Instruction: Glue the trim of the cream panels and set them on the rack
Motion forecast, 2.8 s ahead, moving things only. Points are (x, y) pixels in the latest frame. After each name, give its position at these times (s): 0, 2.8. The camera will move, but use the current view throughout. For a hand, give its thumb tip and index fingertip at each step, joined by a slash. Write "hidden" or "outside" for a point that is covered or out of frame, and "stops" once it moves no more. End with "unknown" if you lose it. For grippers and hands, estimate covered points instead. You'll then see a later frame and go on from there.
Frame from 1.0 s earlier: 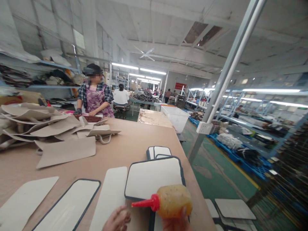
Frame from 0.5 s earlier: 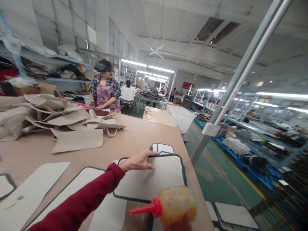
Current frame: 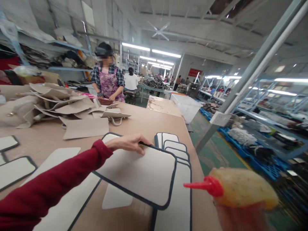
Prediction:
cream panel with dark trim: (136, 170) (127, 181)
left hand: (144, 156)/(155, 151) (134, 157)/(147, 152)
right hand: (270, 197)/(252, 172) outside/(241, 176)

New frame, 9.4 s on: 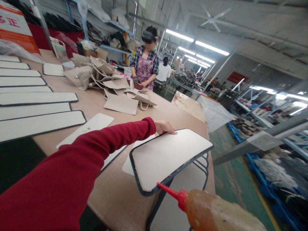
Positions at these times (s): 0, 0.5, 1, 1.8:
cream panel with dark trim: (168, 157) (167, 152) (162, 157) (163, 161)
left hand: (177, 136)/(177, 136) (176, 131)/(173, 130) (175, 136)/(172, 135) (177, 142)/(174, 140)

